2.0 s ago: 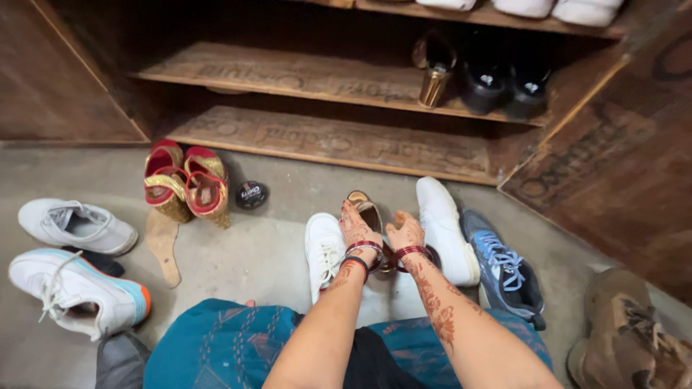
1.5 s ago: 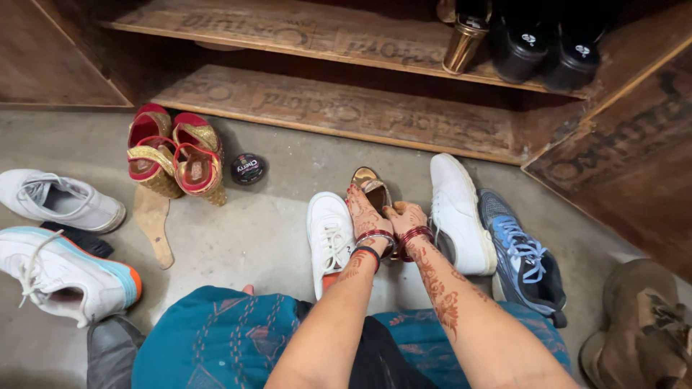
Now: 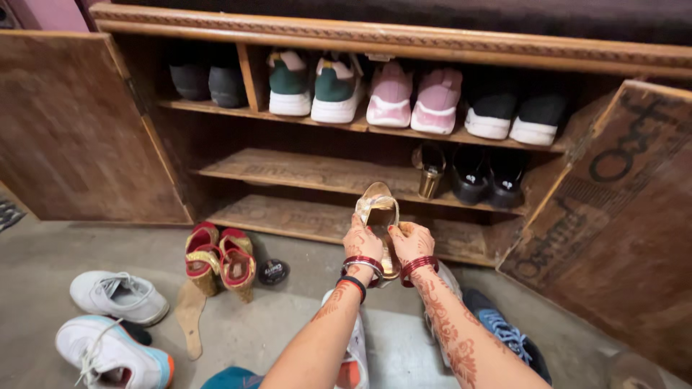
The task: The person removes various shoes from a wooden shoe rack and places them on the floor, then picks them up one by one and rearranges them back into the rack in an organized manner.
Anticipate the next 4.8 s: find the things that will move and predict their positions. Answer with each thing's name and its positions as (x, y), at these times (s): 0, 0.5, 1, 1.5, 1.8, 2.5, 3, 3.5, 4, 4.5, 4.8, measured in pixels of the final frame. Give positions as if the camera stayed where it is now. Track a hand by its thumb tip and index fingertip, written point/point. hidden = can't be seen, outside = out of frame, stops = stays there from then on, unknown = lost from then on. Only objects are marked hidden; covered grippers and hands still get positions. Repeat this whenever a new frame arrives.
gold block-heel sandal: (379, 219) (391, 185) (390, 177) (391, 174) (393, 168) (394, 161) (394, 158) (396, 158) (397, 158) (397, 160) (395, 167)
left hand: (369, 229)/(354, 213) (381, 180)/(375, 175) (383, 175)/(373, 168) (385, 172)/(380, 168) (385, 165)/(381, 163) (383, 176)/(385, 171) (405, 178)/(382, 153) (405, 178)/(385, 155) (404, 178)/(389, 168) (408, 188)/(380, 164) (399, 197)/(377, 178)
right hand: (391, 227)/(399, 228) (402, 178)/(407, 185) (402, 171)/(405, 180) (400, 167)/(403, 172) (393, 170)/(403, 164) (390, 171)/(405, 151) (416, 177)/(433, 171) (419, 182)/(440, 181) (420, 181)/(440, 183) (419, 187)/(443, 188) (419, 195)/(441, 188)

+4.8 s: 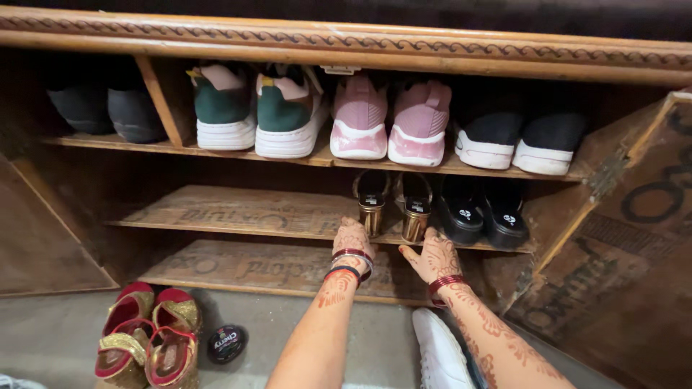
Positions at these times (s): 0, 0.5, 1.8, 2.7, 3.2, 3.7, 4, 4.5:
red and gold wedge sandal: (173, 343) (173, 343) (173, 343) (149, 343) (156, 343) (185, 305) (209, 290) (264, 238)
left hand: (376, 247)/(347, 223) (372, 269)/(334, 236) (178, 353)/(128, 354) (146, 372)/(147, 371) (156, 371)/(157, 363) (180, 339)/(189, 339) (213, 314)/(222, 323) (264, 269)/(267, 270)
right hand: (400, 247)/(427, 236) (403, 270)/(431, 236) (198, 342)/(234, 308) (164, 371)/(171, 374) (173, 369)/(183, 375) (211, 338)/(218, 345) (244, 312)/(258, 309) (288, 272)/(301, 270)

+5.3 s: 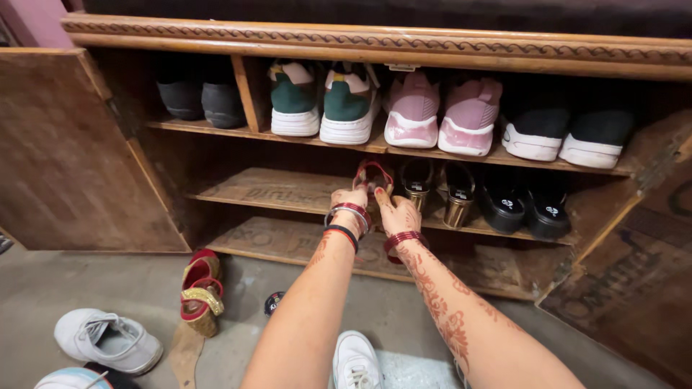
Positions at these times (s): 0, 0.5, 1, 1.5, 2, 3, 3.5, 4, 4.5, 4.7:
left hand: (365, 181)/(359, 195) (375, 213)/(368, 195) (370, 220)/(364, 202) (370, 213)/(368, 198) (362, 221)/(363, 201) (342, 249)/(314, 224) (230, 270)/(199, 249) (189, 298)/(153, 296) (192, 303)/(172, 316) (191, 306)/(187, 309)
right hand: (379, 190)/(393, 199) (376, 219)/(390, 206) (370, 226)/(385, 209) (373, 217)/(383, 211) (372, 218)/(383, 210) (345, 259)/(366, 237) (246, 277)/(269, 251) (202, 310)/(227, 287) (201, 320)/(204, 315) (195, 318)/(194, 315)

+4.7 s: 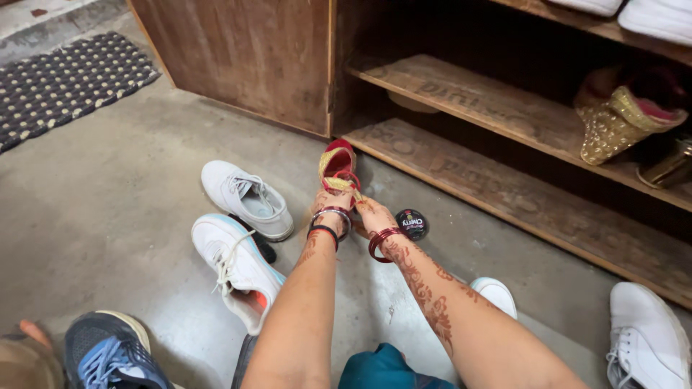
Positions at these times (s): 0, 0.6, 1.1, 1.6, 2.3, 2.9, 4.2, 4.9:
red and gold wedge sandal: (622, 121) (622, 121) (622, 121) (622, 121) (622, 121) (622, 121) (635, 107) (626, 112)
red and gold wedge sandal: (339, 173) (366, 179) (433, 132) (554, 102) (577, 85) (568, 94) (565, 86) (558, 89)
left hand: (353, 188)/(344, 189) (383, 191)/(372, 199) (462, 158)/(425, 166) (596, 122)/(544, 127) (654, 97)/(615, 101) (599, 131)/(565, 93) (589, 114)/(574, 94) (484, 171)/(451, 141)
right hand: (358, 201)/(352, 198) (389, 202)/(382, 199) (479, 179)/(468, 169) (594, 144)/(590, 136) (616, 120)/(611, 104) (631, 156)/(672, 141) (631, 143)/(654, 152) (534, 195)/(585, 164)

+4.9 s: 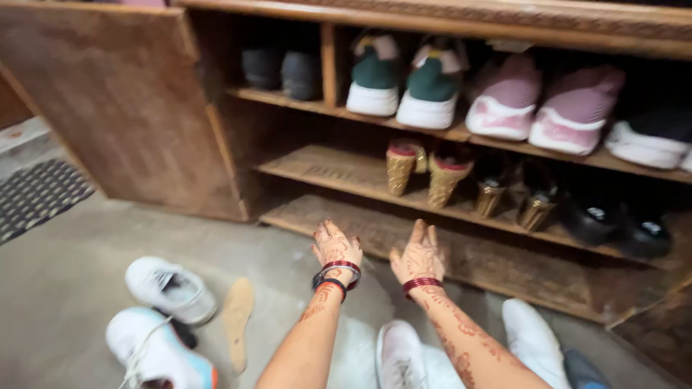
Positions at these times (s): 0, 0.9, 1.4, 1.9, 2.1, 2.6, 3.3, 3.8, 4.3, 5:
red and gold wedge sandal: (447, 176) (447, 176) (447, 176) (447, 176) (447, 176) (466, 156) (462, 154) (460, 162) stops
tan insole: (238, 319) (244, 296) (335, 253) (435, 243) (441, 257) (443, 253) (443, 233) (450, 233) hidden hidden
left hand: (356, 237)/(326, 217) (249, 329)/(240, 329) (339, 291)/(334, 273) (422, 220)/(407, 224) (456, 193)/(433, 195) (488, 166)/(466, 171) (482, 169)/(458, 175) (483, 175)/(456, 179) (482, 176)/(455, 178) (476, 180)/(450, 178)
right hand: (394, 251)/(424, 221) (276, 324)/(294, 297) (339, 270)/(337, 266) (442, 262)/(440, 255) (453, 262)/(449, 260) (460, 261)/(463, 257) (461, 212)/(458, 212) (462, 235)/(454, 234) (456, 231)/(452, 230) (460, 210)/(457, 207)

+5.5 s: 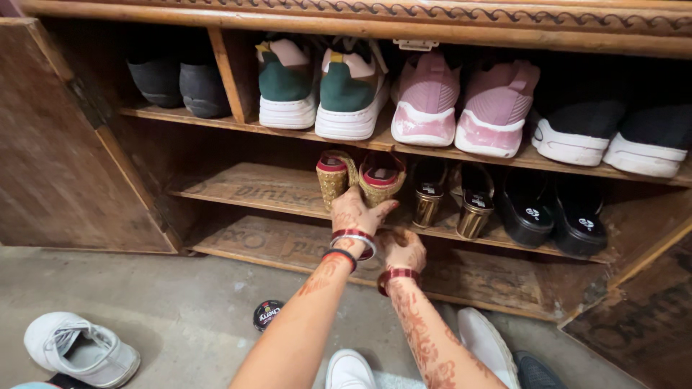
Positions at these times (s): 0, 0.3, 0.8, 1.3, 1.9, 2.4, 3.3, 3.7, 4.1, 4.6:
left hand: (396, 203)/(368, 197) (360, 216)/(319, 189) (347, 201)/(331, 182) (348, 202)/(328, 186) (364, 209)/(336, 205) (448, 210)/(425, 191) (443, 230)/(420, 203) (428, 283)/(401, 245) (342, 305)/(300, 269) (153, 371)/(97, 343)
right hand: (386, 232)/(393, 227) (375, 229)/(395, 213) (374, 222)/(395, 209) (371, 220)/(393, 207) (457, 221)/(497, 216) (469, 216)/(498, 213) (469, 236)/(498, 225) (443, 275)/(475, 254) (353, 288)/(390, 259) (201, 328)/(243, 280)

